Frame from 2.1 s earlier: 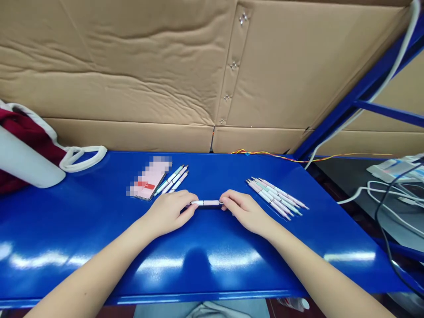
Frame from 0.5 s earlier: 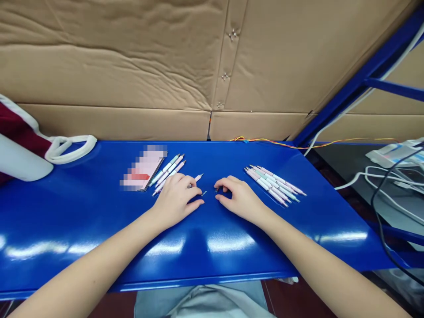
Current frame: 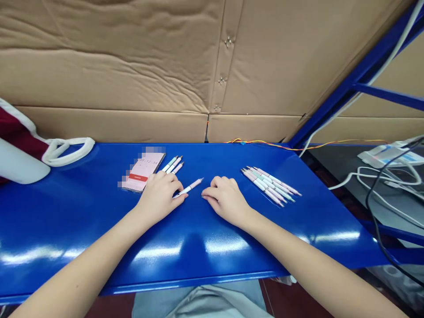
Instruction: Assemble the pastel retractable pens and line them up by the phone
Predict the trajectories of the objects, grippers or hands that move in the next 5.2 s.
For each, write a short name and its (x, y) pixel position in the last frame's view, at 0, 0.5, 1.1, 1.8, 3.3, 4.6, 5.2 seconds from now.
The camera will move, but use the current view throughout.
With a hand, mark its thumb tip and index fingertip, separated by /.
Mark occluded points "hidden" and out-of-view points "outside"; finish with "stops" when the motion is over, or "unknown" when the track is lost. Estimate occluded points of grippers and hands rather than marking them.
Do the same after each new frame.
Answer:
right hand: (205, 196)/(202, 197) (218, 183)/(215, 185) (217, 184)/(213, 185) (219, 183)/(213, 184) (214, 190)/(213, 191) (213, 192)/(211, 192) (213, 190)/(210, 193)

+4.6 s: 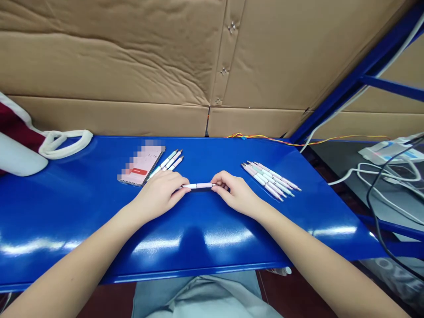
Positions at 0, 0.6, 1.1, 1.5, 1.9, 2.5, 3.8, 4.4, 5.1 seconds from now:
pink retractable pen: (195, 185) (194, 185) (195, 185) (195, 186) (185, 171) (177, 169) stops
left hand: (188, 189)/(189, 187) (188, 189)/(188, 187) (189, 189)/(188, 188) (189, 189)/(189, 187) (183, 178)/(178, 180) (178, 174)/(172, 171) (198, 194)/(201, 189) (197, 191)/(199, 191) (193, 192)/(197, 190)
right hand: (214, 186)/(211, 186) (213, 184)/(210, 187) (213, 185)/(212, 186) (213, 185)/(211, 187) (230, 171)/(228, 167) (245, 171)/(249, 172) (216, 190)/(212, 192) (215, 188)/(214, 192) (214, 186)/(214, 195)

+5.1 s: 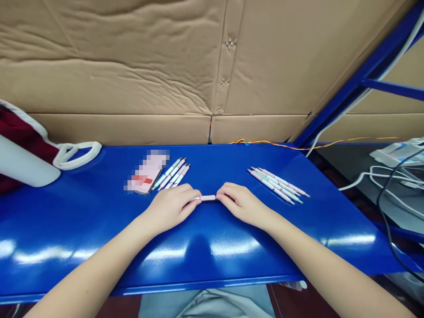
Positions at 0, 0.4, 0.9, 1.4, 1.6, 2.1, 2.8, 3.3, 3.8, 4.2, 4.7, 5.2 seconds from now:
pink retractable pen: (202, 198) (203, 198) (201, 200) (197, 197) (194, 193) (199, 188) (191, 196) (192, 196) (192, 197) (195, 198) (191, 193) (196, 199)
metal pen tip cone: hidden (218, 197) (217, 199) (223, 192) (224, 191) (211, 200) (220, 199) (222, 204) (222, 204) (222, 204) (222, 204) (219, 193)
small pen spring: hidden hidden hidden hidden hidden (208, 200) (207, 200) (214, 192) (214, 191) hidden hidden hidden
left hand: (197, 200)/(201, 198) (198, 201)/(201, 200) (199, 204)/(201, 200) (197, 200)/(199, 197) (195, 197)/(194, 195) (207, 202)/(207, 196) (198, 201)/(194, 194) (190, 200)/(189, 198) (191, 201)/(190, 199) (193, 202)/(192, 201) (189, 198)/(190, 195) (193, 202)/(194, 201)
right hand: (219, 194)/(218, 202) (219, 199)/(218, 201) (219, 201)/(218, 202) (226, 194)/(224, 194) (226, 192)/(224, 193) (212, 201)/(211, 200) (215, 203)/(210, 195) (219, 191)/(218, 194) (221, 190)/(218, 193) (215, 195)/(214, 197) (228, 205)/(217, 196) (223, 193)/(219, 194)

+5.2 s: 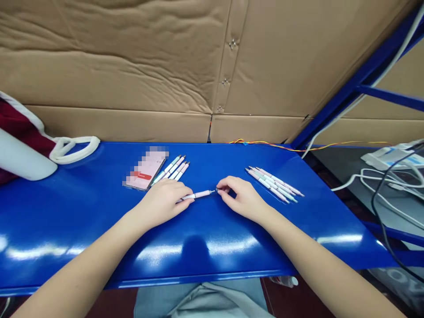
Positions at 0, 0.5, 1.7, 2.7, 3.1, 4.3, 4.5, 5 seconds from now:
pink retractable pen: (195, 195) (196, 196) (199, 194) (186, 172) stops
left hand: (192, 199)/(192, 197) (194, 200)/(194, 199) (195, 198)/(196, 196) (190, 178)/(181, 177) (181, 180)/(178, 181) (197, 202)/(200, 201) (196, 202)/(199, 202) (196, 201)/(199, 198)
right hand: (221, 191)/(218, 191) (216, 193)/(213, 195) (214, 194)/(215, 198) (246, 171)/(251, 171) (248, 174)/(251, 173) (215, 201)/(215, 200) (216, 198)/(219, 206) (216, 199)/(213, 196)

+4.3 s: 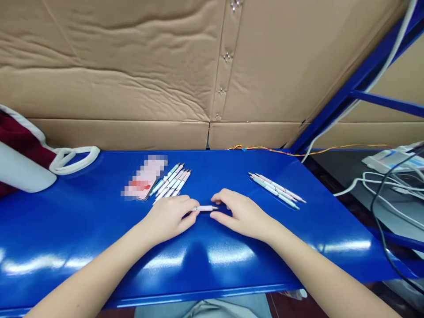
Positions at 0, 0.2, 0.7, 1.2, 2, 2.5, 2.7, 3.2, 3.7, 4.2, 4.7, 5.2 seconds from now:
pink retractable pen: (200, 208) (200, 209) (199, 207) (198, 208) (204, 198) (199, 194) (190, 200) (190, 202) (193, 205) stops
small pen spring: hidden hidden hidden hidden (210, 208) (206, 210) (206, 211) (216, 194) (215, 197) (214, 199) hidden hidden
left hand: (195, 211)/(198, 210) (194, 211)/(198, 211) (194, 210)/(198, 207) (195, 210)/(198, 209) (203, 210)/(202, 202) (206, 214)/(204, 209) (197, 210)/(193, 198) (190, 205)/(189, 203) (192, 210)/(192, 205) (192, 210)/(193, 206) (194, 212)/(194, 208) (191, 210)/(192, 205)
right hand: (213, 210)/(214, 208) (215, 207)/(219, 215) (215, 208)/(212, 204) (220, 207)/(217, 208) (214, 209)/(212, 204) (220, 206)/(213, 205) (216, 211)/(208, 202) (220, 196)/(216, 197) (220, 199)/(217, 201) (221, 199)/(217, 201) (216, 205)/(212, 206) (218, 210)/(213, 207)

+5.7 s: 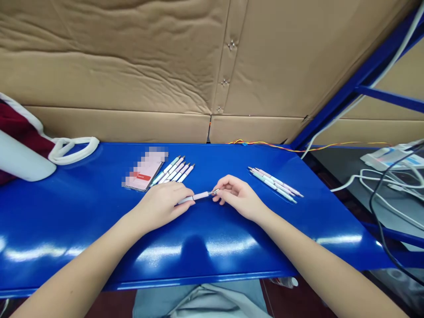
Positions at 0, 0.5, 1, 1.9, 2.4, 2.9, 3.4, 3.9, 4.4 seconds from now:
pink retractable pen: (194, 197) (196, 198) (198, 199) (204, 194) (196, 198) (201, 198) (194, 197) (188, 183) (190, 180)
mint green retractable pen: (274, 186) (274, 186) (274, 186) (274, 186) (274, 186) (274, 186) (273, 196) (272, 207) (213, 197)
metal pen tip cone: (215, 192) (214, 193) hidden hidden hidden (218, 195) (212, 194) (197, 173) (196, 172)
left hand: (193, 202)/(194, 198) (194, 202)/(195, 200) (194, 202)/(196, 200) (197, 200)/(198, 198) (196, 199)/(197, 199) (198, 199)/(202, 199) (193, 200)/(197, 197) (190, 183)/(186, 176) (212, 202)/(211, 202)
right hand: (216, 193)/(218, 189) (212, 193)/(214, 192) (214, 194)/(214, 201) (213, 193)/(211, 197) (213, 195)/(211, 196) (219, 199)/(218, 192) (262, 176)/(266, 176) (257, 178)/(254, 177) (223, 185)/(227, 183)

